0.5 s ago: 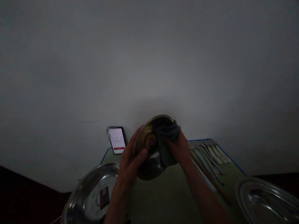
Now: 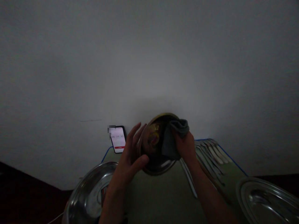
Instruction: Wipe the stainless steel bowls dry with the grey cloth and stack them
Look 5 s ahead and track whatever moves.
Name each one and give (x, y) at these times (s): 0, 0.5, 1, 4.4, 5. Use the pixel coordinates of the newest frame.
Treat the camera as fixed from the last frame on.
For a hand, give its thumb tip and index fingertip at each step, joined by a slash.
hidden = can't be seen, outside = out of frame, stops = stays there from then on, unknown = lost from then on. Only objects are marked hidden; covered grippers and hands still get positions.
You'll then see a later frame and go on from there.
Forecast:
small stainless steel bowl: (160, 144) (153, 143) (157, 147) (153, 152) (162, 148)
grey cloth: (173, 136) (168, 143) (172, 137) (176, 144) (169, 132)
left hand: (149, 157)/(140, 126) (150, 147)/(140, 126) (150, 157)/(140, 124) (137, 138)/(142, 127) (154, 142)/(153, 126)
right hand: (171, 129)/(172, 127) (163, 136)/(167, 130) (171, 130)/(178, 125) (175, 129)/(175, 129) (171, 132)/(170, 122)

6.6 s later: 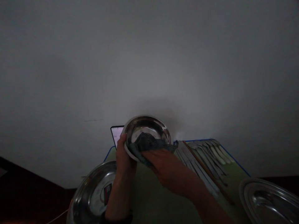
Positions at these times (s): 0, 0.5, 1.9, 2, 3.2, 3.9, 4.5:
small stainless steel bowl: hidden (157, 138) (149, 157) (153, 156) (162, 176) (169, 161) (164, 164)
grey cloth: (149, 146) (190, 140) (175, 152) (176, 149) (178, 173) (195, 152) (189, 155)
right hand: (151, 165)/(138, 156) (185, 131)/(177, 130) (173, 135)/(165, 134) (175, 134)/(166, 130) (164, 148)/(169, 156) (182, 132)/(183, 142) (180, 134)/(180, 144)

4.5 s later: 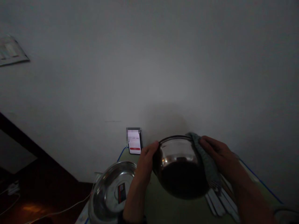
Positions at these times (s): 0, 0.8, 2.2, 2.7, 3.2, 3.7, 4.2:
small stainless steel bowl: (180, 167) (174, 171) (182, 181) (183, 159) (175, 149) (186, 179) (189, 170)
grey cloth: (207, 162) (198, 176) (209, 185) (212, 157) (206, 156) (215, 177) (226, 168)
left hand: (158, 141)/(162, 150) (165, 145)/(161, 159) (178, 155)/(175, 169) (161, 141)/(162, 146) (151, 135)/(153, 139) (176, 151)/(173, 164) (167, 147)/(165, 162)
right hand: (197, 140)/(197, 150) (182, 151)/(185, 158) (189, 153)/(192, 164) (199, 133)/(189, 134) (200, 130)/(186, 133) (194, 146)/(194, 156) (204, 138)/(198, 147)

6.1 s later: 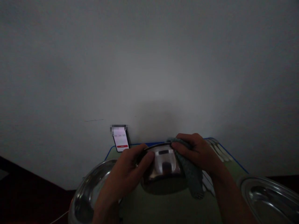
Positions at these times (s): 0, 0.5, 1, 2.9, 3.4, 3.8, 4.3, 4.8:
small stainless steel bowl: (164, 169) (156, 170) (164, 172) (153, 138) (154, 138) (158, 146) (152, 141) (155, 127)
grey cloth: (192, 170) (184, 171) (192, 168) hidden (151, 141) (168, 143) (176, 139) (169, 135)
left hand: (152, 155)/(154, 162) (143, 142)/(142, 156) (144, 149)/(145, 148) (135, 133)/(142, 145) (136, 133)/(143, 142) (145, 132)/(148, 149) (125, 131)/(133, 133) (137, 135)/(149, 128)
right hand: (171, 145)/(182, 155) (167, 143)/(174, 153) (173, 140)/(180, 151) unknown

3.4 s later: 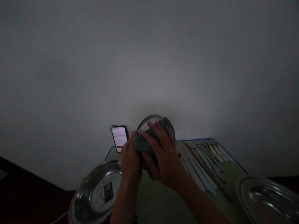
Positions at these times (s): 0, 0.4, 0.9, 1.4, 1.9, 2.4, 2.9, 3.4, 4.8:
small stainless steel bowl: (154, 138) (158, 146) (152, 141) (155, 127) (165, 144) (153, 136) (155, 130) (161, 143) (159, 135)
grey cloth: (150, 141) (167, 143) (175, 139) (168, 134) (171, 139) (169, 135) (173, 135) (167, 137) (168, 137)
left hand: (136, 133)/(143, 142) (145, 132)/(147, 149) (125, 131)/(133, 133) (137, 135)/(149, 128) (150, 136)/(157, 149) (133, 137)/(141, 128) (134, 134)/(142, 129) (147, 134)/(154, 140) (142, 133)/(149, 146)
right hand: (146, 153)/(141, 133) (168, 134)/(167, 123) (177, 130)/(171, 118) (160, 142)/(170, 122) (172, 134)/(164, 124) (174, 134)/(174, 116) (174, 134)/(178, 117) (163, 139)/(161, 126) (157, 146)/(156, 128)

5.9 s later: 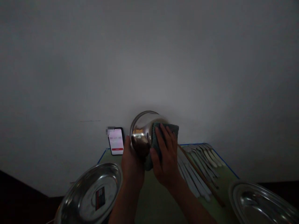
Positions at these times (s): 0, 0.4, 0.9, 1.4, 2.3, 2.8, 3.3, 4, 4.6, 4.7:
small stainless steel bowl: (149, 134) (153, 135) (156, 147) (153, 144) (150, 141) (160, 149) (157, 147) (148, 137) (151, 137) (156, 139)
grey cloth: (162, 141) (164, 141) (168, 143) (161, 141) (163, 140) (164, 143) (160, 145) (165, 141) (159, 140) (161, 141)
left hand: (133, 134)/(143, 134) (137, 134)/(147, 143) (133, 134)/(139, 146) unknown
right hand: (153, 150)/(157, 129) (155, 150)/(157, 131) (167, 143)/(166, 127) (154, 150)/(153, 131) (166, 140)/(165, 124) (154, 149)/(147, 135) (154, 148)/(150, 135) (173, 137)/(173, 121) (152, 150)/(154, 130) (154, 149)/(155, 129)

